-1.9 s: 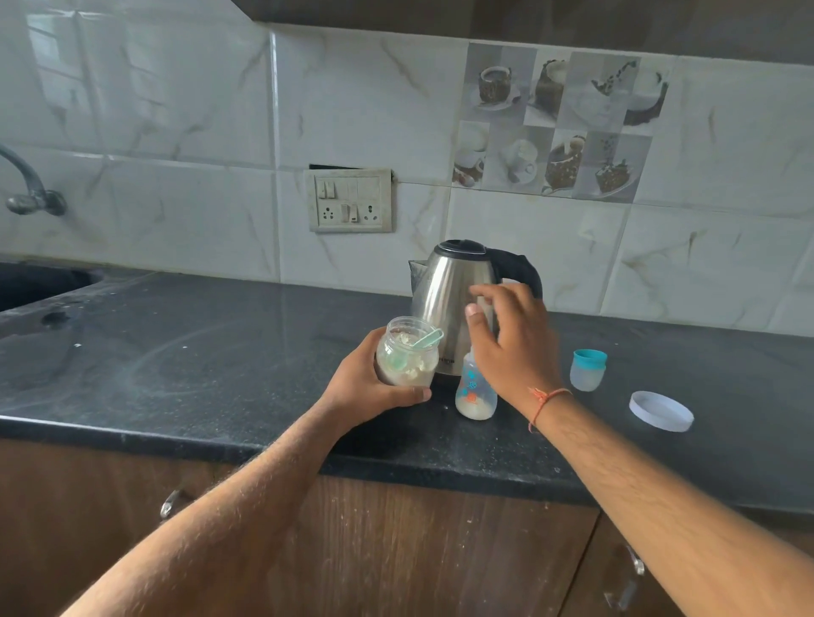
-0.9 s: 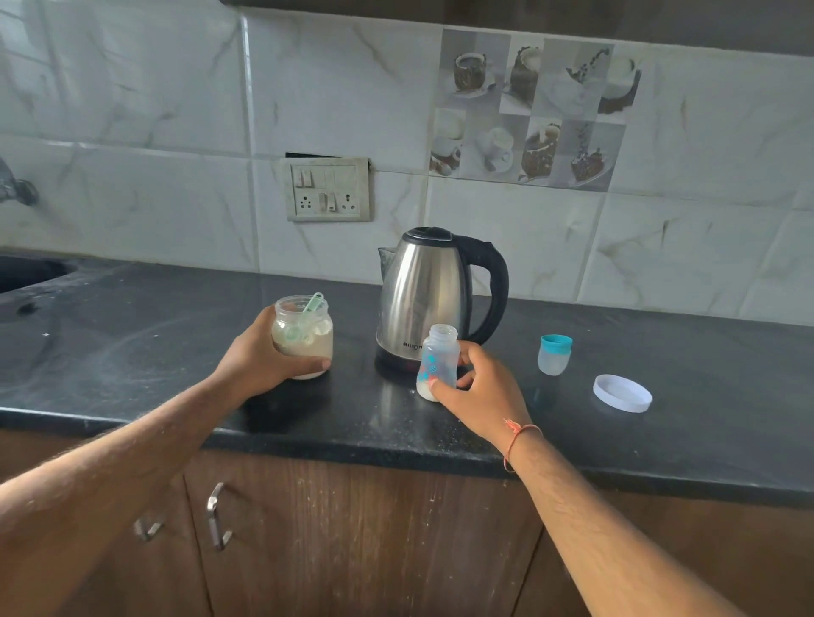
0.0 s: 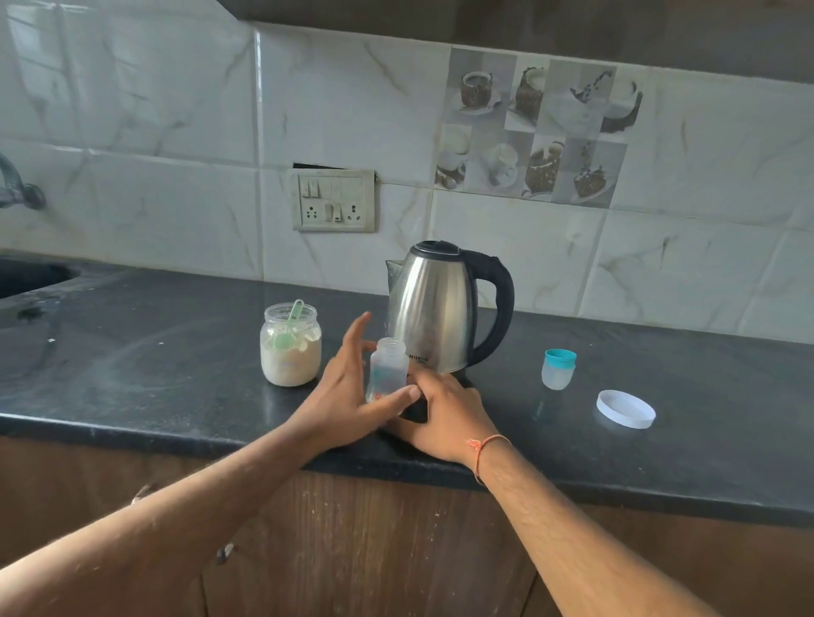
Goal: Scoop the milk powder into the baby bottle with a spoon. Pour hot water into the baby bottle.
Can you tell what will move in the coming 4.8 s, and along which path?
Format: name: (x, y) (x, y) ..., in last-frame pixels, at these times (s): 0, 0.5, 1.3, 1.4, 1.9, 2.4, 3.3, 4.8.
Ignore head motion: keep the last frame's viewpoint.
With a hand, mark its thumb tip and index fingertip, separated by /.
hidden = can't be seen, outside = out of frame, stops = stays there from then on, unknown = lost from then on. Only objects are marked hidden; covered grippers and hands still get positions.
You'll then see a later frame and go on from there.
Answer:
patterned baby bottle: (387, 377) (384, 374) (363, 351) (362, 351) (374, 367) (384, 374) stops
steel electric kettle with black handle: (432, 309) (432, 309) (439, 330) (449, 335) (495, 339) (483, 337) (482, 340) (483, 327)
left hand: (415, 390)/(372, 312) (406, 393)/(383, 388) (380, 353)/(365, 347) (380, 353)/(366, 346) (393, 373)/(381, 363) (400, 386)/(393, 368) stops
right hand: (379, 416)/(392, 365) (512, 300)/(522, 302) (544, 277)/(505, 320) (556, 276)/(520, 318) (586, 238)/(562, 293) (549, 215)/(532, 276) (520, 206)/(520, 267) (489, 183)/(503, 245)

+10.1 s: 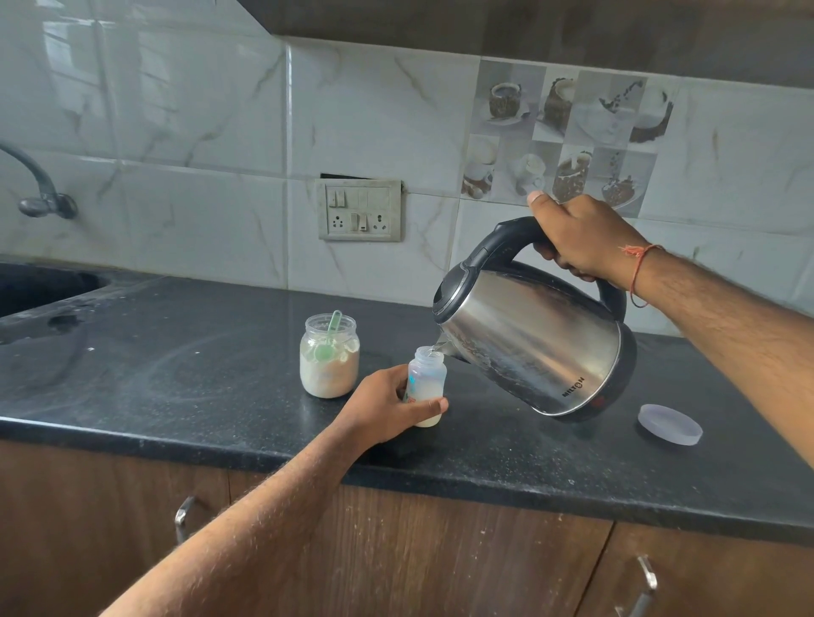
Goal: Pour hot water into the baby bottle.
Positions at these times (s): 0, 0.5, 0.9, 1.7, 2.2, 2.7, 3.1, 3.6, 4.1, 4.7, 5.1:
right hand: (531, 191)/(547, 256) (531, 191)/(547, 256) (530, 189)/(544, 256) (528, 187)/(544, 255) (527, 187)/(543, 254) (526, 187)/(544, 253) (526, 187)/(544, 253) (523, 186)/(541, 252) (525, 185)/(543, 251) (546, 199)/(556, 262) (592, 227)/(585, 282)

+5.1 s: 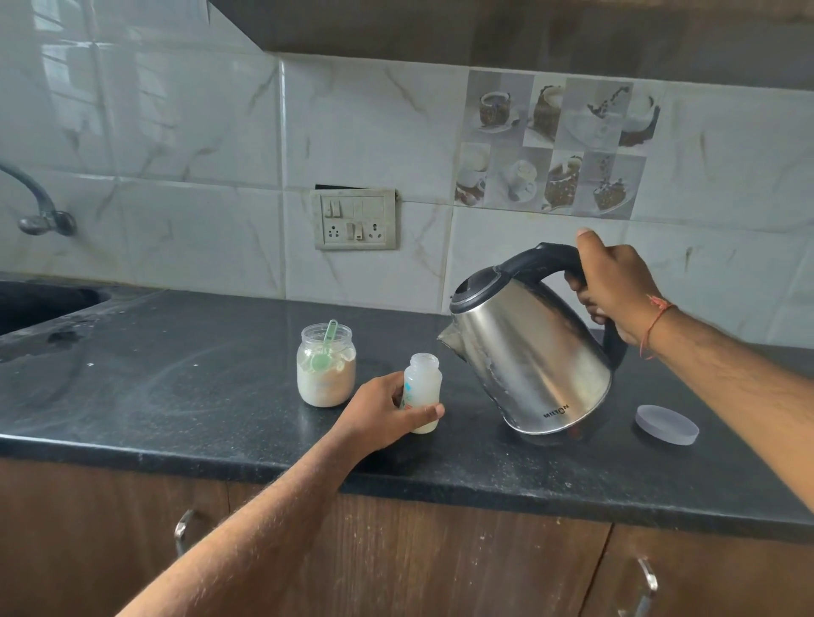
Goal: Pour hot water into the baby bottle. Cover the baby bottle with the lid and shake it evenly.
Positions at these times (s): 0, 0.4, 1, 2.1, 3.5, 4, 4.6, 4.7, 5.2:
patterned baby bottle: (422, 393) (421, 393) (420, 393) (424, 394) (475, 406) stops
steel electric kettle with black handle: (528, 351) (526, 355) (505, 346) (482, 327) stops
teal bottle ring with nipple: hidden (593, 375) (593, 375) (593, 375) (598, 369) (597, 353) (507, 356) (505, 355) (485, 364)
left hand: (441, 407)/(423, 390) (440, 408)/(425, 393) (439, 407)/(429, 389) (449, 418)/(431, 398) (501, 431)/(474, 396) (498, 432)/(473, 396) stops
right hand: (579, 231)/(574, 286) (621, 288)/(599, 324) (598, 305)/(572, 332) (582, 361)/(582, 352) (589, 366)/(616, 352) (583, 360)/(612, 343) (499, 365)/(510, 334) (494, 364)/(502, 336) (478, 376)/(480, 338)

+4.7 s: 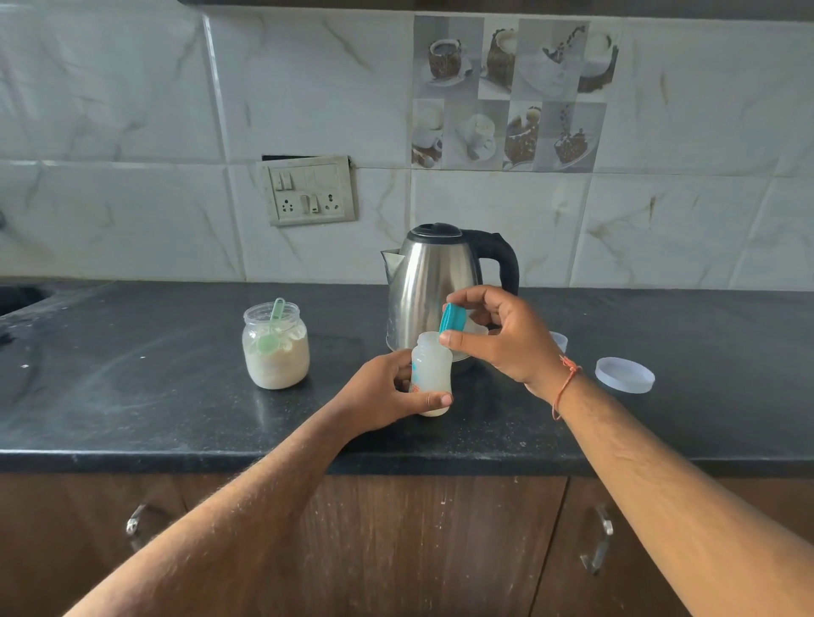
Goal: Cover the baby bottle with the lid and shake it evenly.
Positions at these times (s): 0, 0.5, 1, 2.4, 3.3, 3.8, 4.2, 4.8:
teal bottle ring with nipple: (454, 321) (435, 332) (431, 337) (432, 341) (432, 342) (433, 343) (421, 343) (430, 342)
left hand: (451, 398)/(430, 359) (449, 396)/(432, 361) (450, 395)/(434, 363) (447, 397)/(437, 362) (448, 395)/(438, 361) (450, 405)/(436, 363) (435, 394)/(431, 376) (446, 408)/(438, 384)
right hand: (443, 331)/(451, 301) (428, 344)/(430, 305) (428, 345)/(429, 318) (421, 352)/(441, 318) (421, 351)/(441, 314) (422, 351)/(440, 315) (428, 352)/(433, 320) (428, 347)/(426, 318)

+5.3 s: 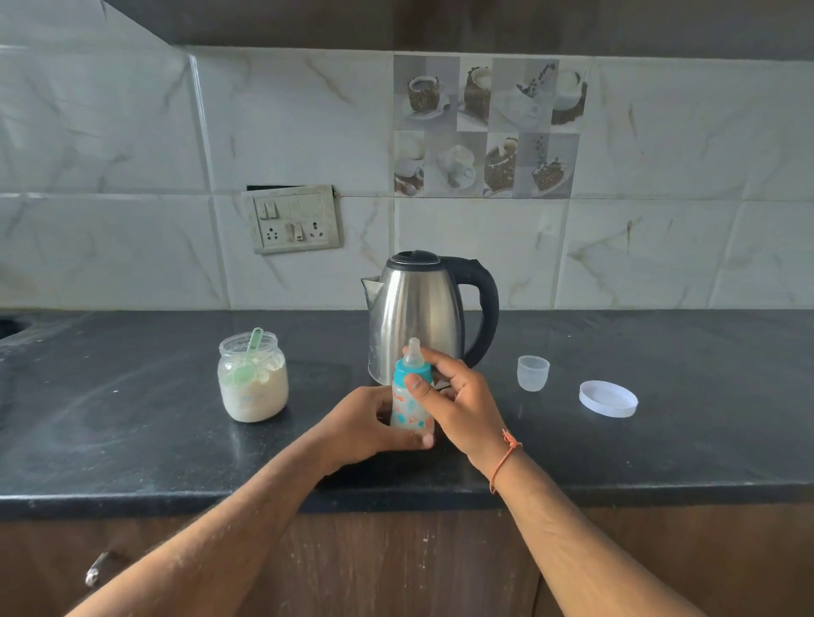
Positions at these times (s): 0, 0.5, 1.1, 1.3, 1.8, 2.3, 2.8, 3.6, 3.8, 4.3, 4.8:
patterned baby bottle: (412, 406) (412, 408) (412, 411) (412, 411) (408, 409) (412, 409) (409, 410) (411, 406) (411, 407) (476, 359) (459, 378)
teal bottle ring with nipple: (413, 370) (414, 372) (412, 376) (413, 375) (406, 374) (411, 376) (410, 380) (411, 376) (412, 376) (513, 352) (493, 357)
clear plastic bottle cap: (533, 373) (533, 373) (529, 371) (500, 374) (427, 350) (406, 353) (405, 361) (410, 359) (411, 358) (529, 351) (509, 350)
left hand: (432, 439)/(423, 413) (437, 442)/(421, 416) (430, 443)/(418, 408) (430, 443)/(417, 405) (430, 441)/(414, 405) (433, 442)/(417, 408) (431, 441)/(420, 413) (423, 444)/(418, 425) (420, 448)/(420, 412) (405, 416)/(384, 359) (413, 436)/(398, 382)
right hand: (412, 376)/(412, 350) (410, 381)/(420, 345) (517, 376)/(556, 347) (488, 387)/(511, 362) (424, 359)/(441, 323) (405, 368)/(407, 329) (386, 399)/(408, 334) (388, 416)/(408, 334) (389, 420)/(423, 331) (475, 343)/(519, 340) (464, 352)/(508, 343)

